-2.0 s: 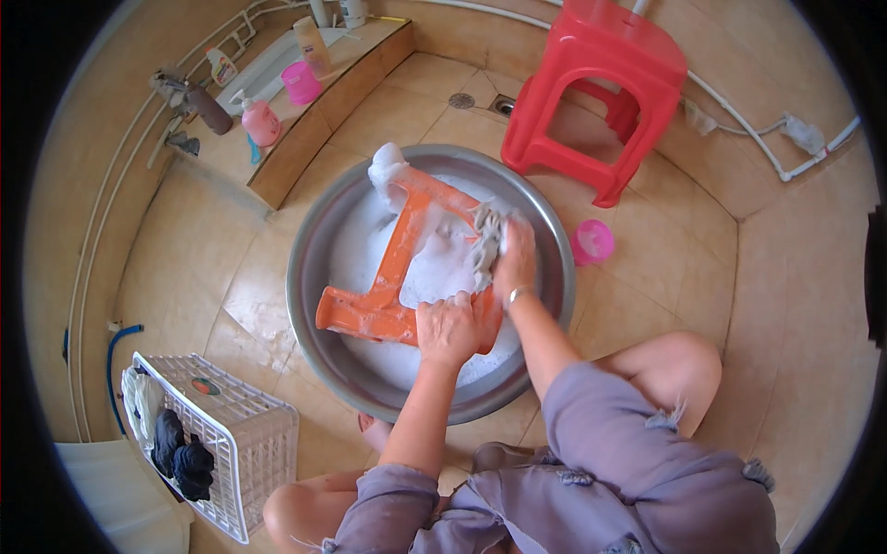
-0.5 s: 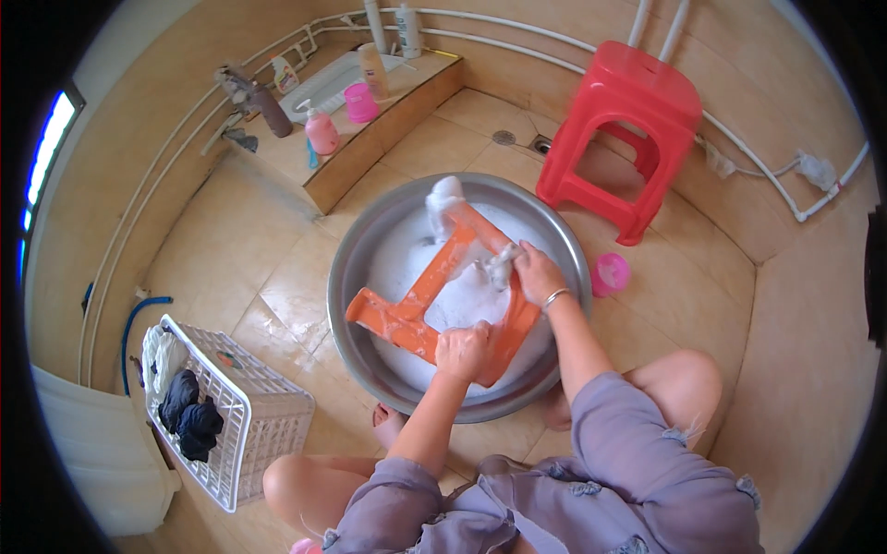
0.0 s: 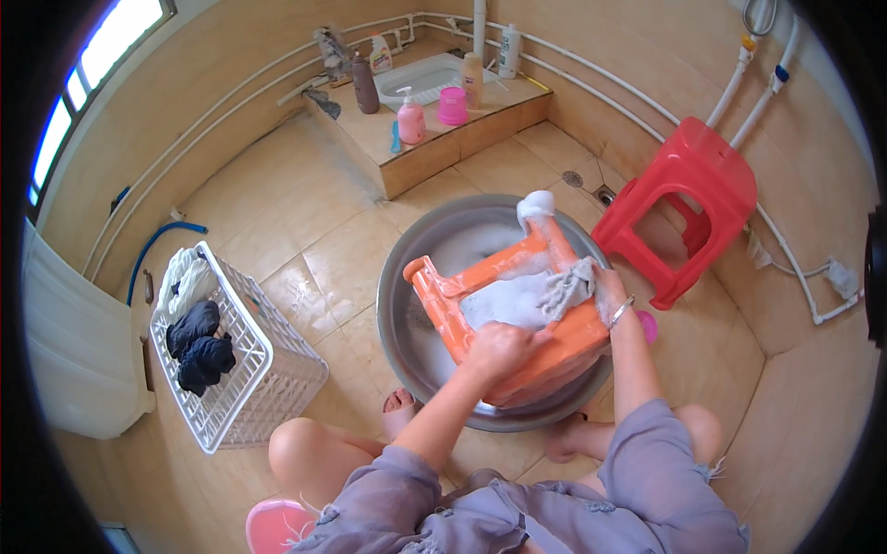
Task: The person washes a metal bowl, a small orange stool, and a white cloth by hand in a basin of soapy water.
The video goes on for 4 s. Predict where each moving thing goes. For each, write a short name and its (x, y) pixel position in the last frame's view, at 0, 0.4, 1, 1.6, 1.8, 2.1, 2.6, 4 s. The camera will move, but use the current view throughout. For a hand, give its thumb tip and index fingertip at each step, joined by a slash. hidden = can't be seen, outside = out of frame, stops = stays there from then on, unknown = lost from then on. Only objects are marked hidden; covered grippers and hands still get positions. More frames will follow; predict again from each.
small orange plastic stool: (510, 307) (500, 294) (503, 289) (510, 284) (517, 280) (495, 283) (509, 292) (590, 176)
grayish-white scrubbing cloth: (565, 288) (495, 263) (557, 256) (583, 251) (572, 248) (487, 269) (474, 297) (667, 221)
left hand: (548, 335)/(521, 346) (503, 282)/(506, 299) (438, 311)/(453, 305) (430, 310)/(449, 308) (431, 284)/(442, 277) (464, 301)/(470, 309) (455, 314)/(464, 316) (436, 335)/(443, 341)
right hand: (587, 257)/(576, 276) (519, 253)/(523, 243) (578, 270)/(571, 259) (588, 260)/(578, 260) (576, 246)/(572, 248) (508, 286)/(510, 271) (493, 303)/(501, 305) (688, 204)/(670, 190)

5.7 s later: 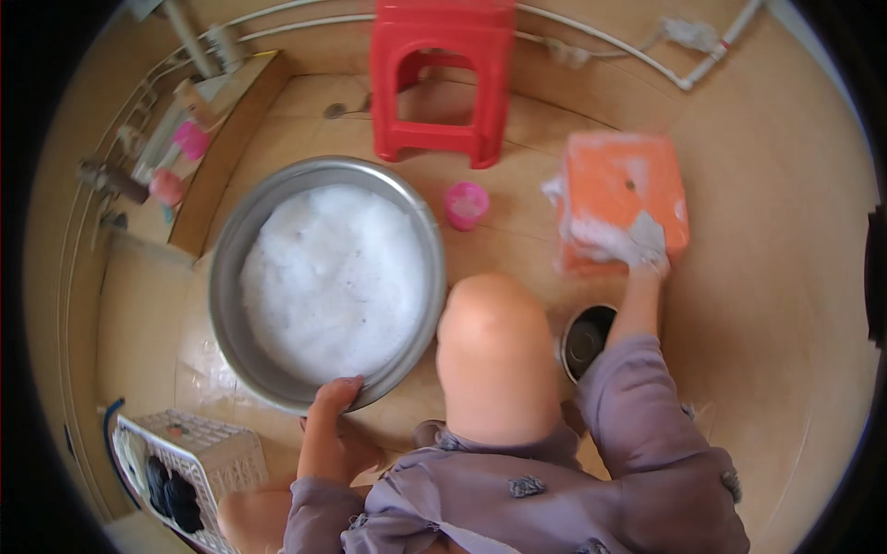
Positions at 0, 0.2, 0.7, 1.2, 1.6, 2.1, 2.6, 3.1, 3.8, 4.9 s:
small orange plastic stool: (621, 201) (610, 225) (616, 240) (616, 229) stops
grayish-white scrubbing cloth: (644, 240) (641, 255) (649, 264) (663, 235) (663, 235) (663, 235) (663, 235) (663, 235) (663, 235) hidden
small white cloth: hidden hidden hidden hidden hidden (359, 275) (318, 298) (345, 350) (308, 313) (645, 213)
left hand: (353, 381)/(350, 387) (362, 379)/(355, 388) (367, 374)/(354, 384) (378, 377)/(362, 381) (373, 361)/(372, 367) (318, 337)/(338, 327) (313, 325)/(324, 321) (324, 338)/(343, 331) (308, 312)/(317, 308) (357, 349)/(363, 352)
right hand: (652, 240)/(643, 230) (654, 262)/(646, 253) (688, 243)/(686, 254) (550, 159)/(551, 155) (348, 259)/(352, 255) (338, 315)/(338, 304) (302, 318)/(320, 323) (326, 330)/(334, 313) (300, 322)/(306, 309) (642, 218)/(651, 223)

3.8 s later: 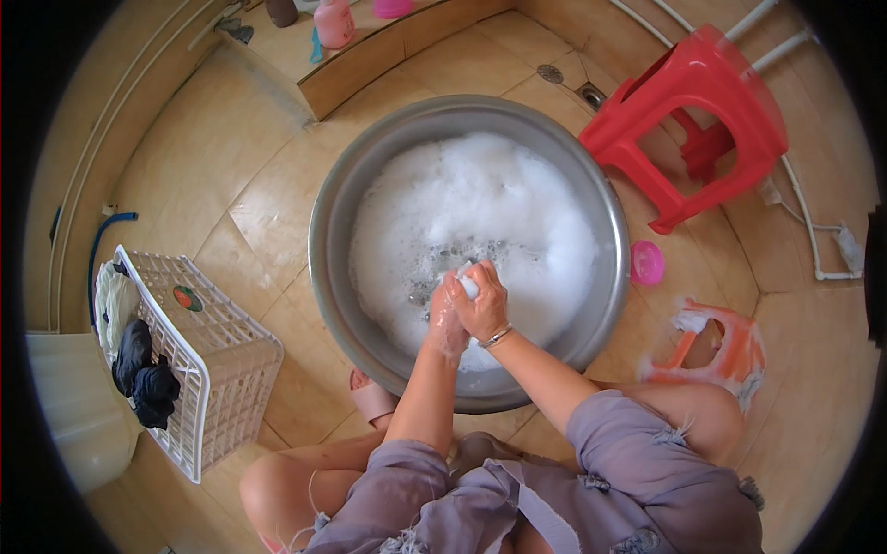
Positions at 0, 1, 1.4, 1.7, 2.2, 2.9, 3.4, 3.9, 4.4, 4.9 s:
small white cloth: (467, 281) (747, 367) (746, 378) stops
small white cloth: hidden hidden hidden hidden hidden hidden (469, 300) (438, 294) (494, 300) (793, 364)
left hand: (453, 270)/(467, 273) (455, 323)/(454, 327) (426, 298)/(426, 296) (401, 292)/(400, 288) (396, 284)/(398, 276) (411, 288)/(442, 301) (429, 273)/(456, 267) (436, 276)/(452, 271) (466, 283)/(484, 287) (474, 328)/(463, 334)
right hand: (449, 284)/(462, 273) (741, 367)/(741, 374) (575, 229)/(577, 229) (515, 192)/(528, 196) (396, 292)/(402, 300) (461, 271)/(474, 256) (445, 265)/(451, 266) (434, 290)/(448, 272) (470, 290)/(485, 280) (795, 336)/(802, 341)

